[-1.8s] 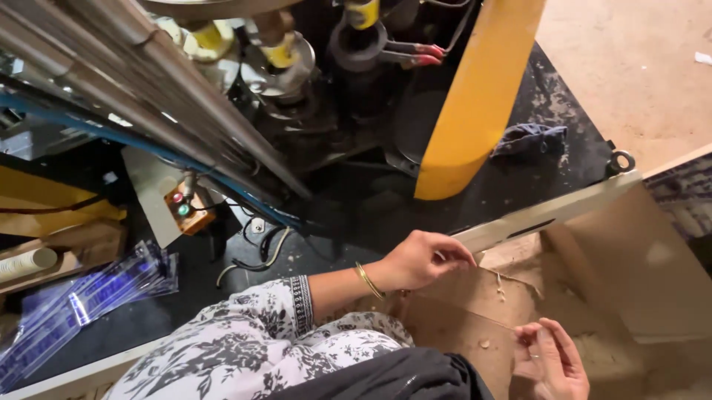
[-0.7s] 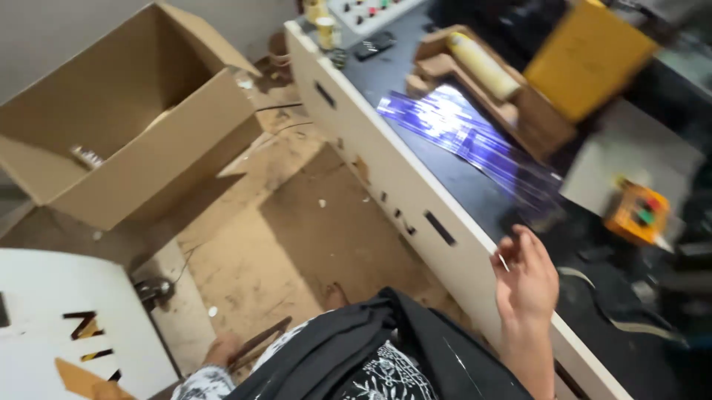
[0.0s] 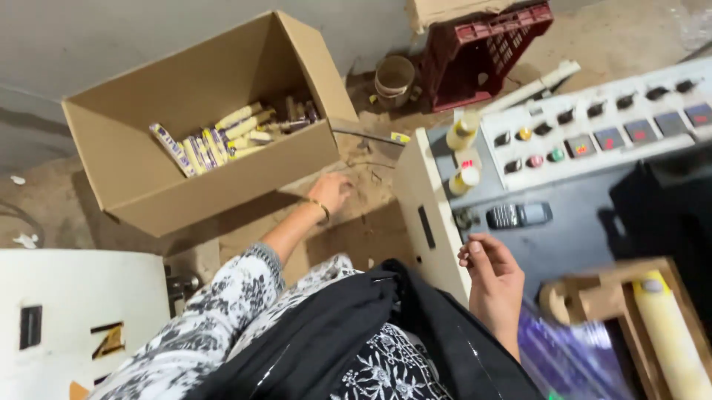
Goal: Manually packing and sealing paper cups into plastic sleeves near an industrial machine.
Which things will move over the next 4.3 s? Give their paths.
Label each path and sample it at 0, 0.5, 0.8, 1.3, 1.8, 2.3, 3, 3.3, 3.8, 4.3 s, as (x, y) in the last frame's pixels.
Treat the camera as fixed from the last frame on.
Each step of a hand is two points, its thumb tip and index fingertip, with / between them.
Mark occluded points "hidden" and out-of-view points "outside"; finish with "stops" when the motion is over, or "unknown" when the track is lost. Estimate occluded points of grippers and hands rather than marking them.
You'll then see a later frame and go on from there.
beige cloth: (456, 9) (456, 9) (456, 9) (456, 9) (493, 29) outside (450, 2) (458, 2) outside (473, 16)
large open cardboard box: (206, 128) (226, 87) (255, 75) hidden hidden hidden hidden hidden hidden hidden
left hand: (348, 192)/(352, 184) (324, 91)/(325, 92) (336, 78)/(340, 77) (465, 2)/(471, 8) (513, 10)/(510, 13) outside outside outside outside (479, 4)/(490, 3)
right hand: (475, 246)/(472, 237) (430, 95)/(431, 95) (451, 56)/(446, 59) (486, 43)/(481, 49) (534, 11)/(539, 14) outside/(490, 6) outside outside (505, 3)/(493, 5) (501, 24)/(498, 28)

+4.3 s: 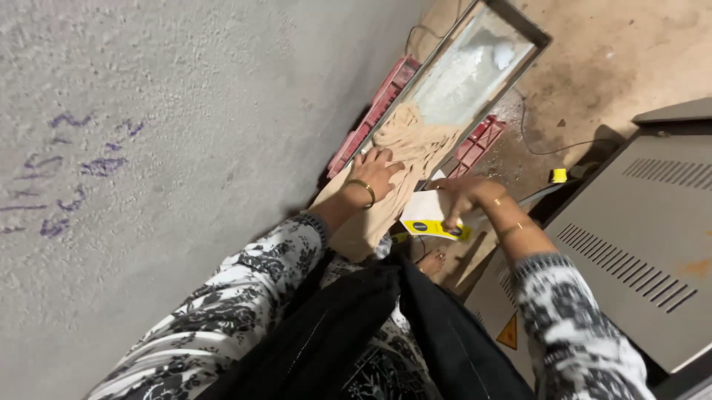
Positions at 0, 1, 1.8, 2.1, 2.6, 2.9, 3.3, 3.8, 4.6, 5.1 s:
stack of white and yellow paper cup blanks: (432, 214) outside outside hidden hidden hidden hidden hidden outside outside
left hand: (393, 188)/(404, 166) outside outside unknown
right hand: (449, 237)/(437, 188) outside outside outside outside outside unknown

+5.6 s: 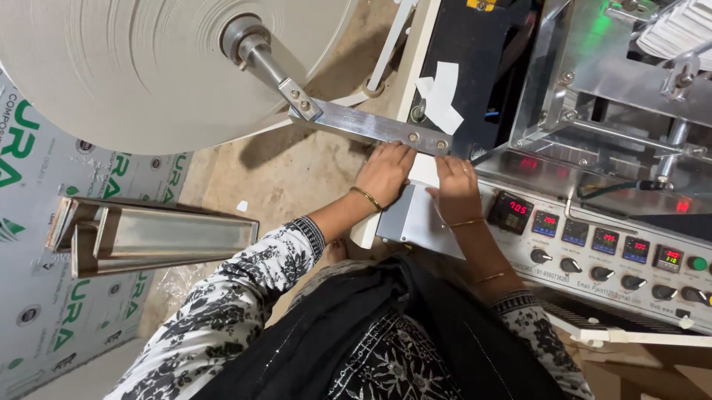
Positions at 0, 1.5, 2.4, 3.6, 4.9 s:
stack of white and yellow paper cup blanks: (424, 169) (424, 172) (432, 168) (439, 179) (439, 179)
small batch of white paper cup blanks: hidden (419, 248) hidden (495, 248) (499, 254)
left hand: (407, 180)/(413, 146) (398, 250)/(404, 237) (416, 161)/(419, 150) (470, 244)/(482, 228) (391, 245)/(398, 229)
right hand: (425, 194)/(436, 156) (422, 254)/(423, 239) (433, 187)/(445, 154) (499, 262)/(507, 238) (416, 257)/(420, 233)

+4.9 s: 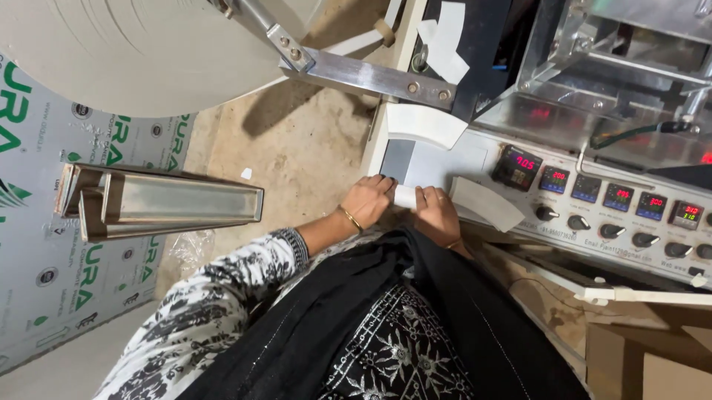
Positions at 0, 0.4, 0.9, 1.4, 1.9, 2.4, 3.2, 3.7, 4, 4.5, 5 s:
left hand: (386, 200)/(394, 184) (458, 194)/(470, 180) (414, 132)/(424, 102) (406, 146)/(410, 118) (385, 198)/(392, 181) (471, 199)/(484, 185) (406, 108)/(409, 98) (382, 194)/(392, 172) (386, 196)/(390, 187) (472, 192)/(484, 175) (399, 121)/(409, 97)
right hand: (413, 213)/(417, 188) (487, 218)/(494, 195) (455, 162)/(474, 135) (433, 157)/(445, 120) (412, 210)/(414, 186) (496, 223)/(505, 200) (432, 136)/(439, 105) (410, 206)/(415, 178) (410, 205)/(412, 190) (497, 214)/(507, 189) (433, 146)/(450, 109)

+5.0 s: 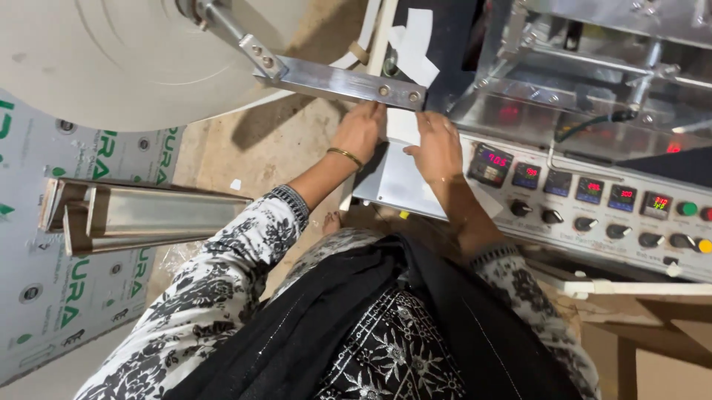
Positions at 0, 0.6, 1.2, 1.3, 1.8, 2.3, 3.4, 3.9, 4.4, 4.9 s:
small batch of white paper cup blanks: (485, 202) (485, 202) (457, 200) (471, 200) (461, 197) (407, 178) (416, 185) (434, 178) (432, 85) (511, 112)
left hand: (372, 126)/(380, 103) (354, 201)/(361, 175) (423, 195)/(439, 176) (447, 195)/(459, 178) (437, 188)/(440, 170) (394, 173)/(384, 148) (403, 180)/(397, 151) (419, 193)/(420, 166) (415, 111)/(411, 67) (462, 168)/(457, 99)
right hand: (407, 148)/(420, 112) (387, 210)/(390, 182) (460, 213)/(460, 193) (476, 215)/(489, 193) (460, 218)/(483, 194) (413, 201)/(430, 177) (422, 199)/(431, 178) (432, 202)/(445, 180) (443, 173)/(467, 138) (494, 134)/(520, 117)

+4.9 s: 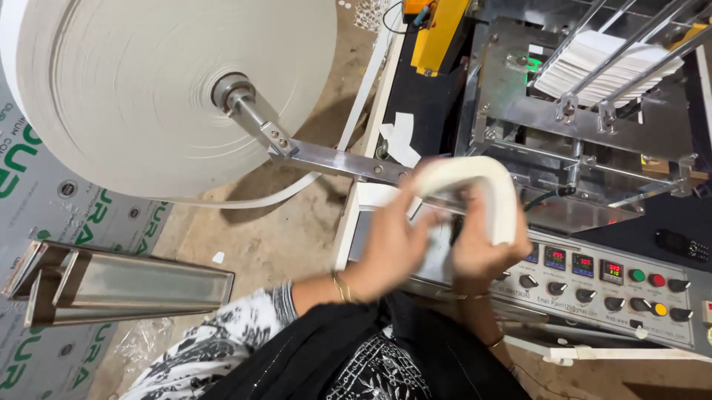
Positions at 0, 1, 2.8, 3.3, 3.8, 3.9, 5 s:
small batch of white paper cup blanks: (473, 176) (395, 204) hidden (650, 18) (596, 61) (596, 61) hidden
left hand: (442, 214)/(435, 164) (381, 204)/(376, 185) unknown
right hand: (462, 193)/(479, 181) (398, 240)/(445, 195) unknown

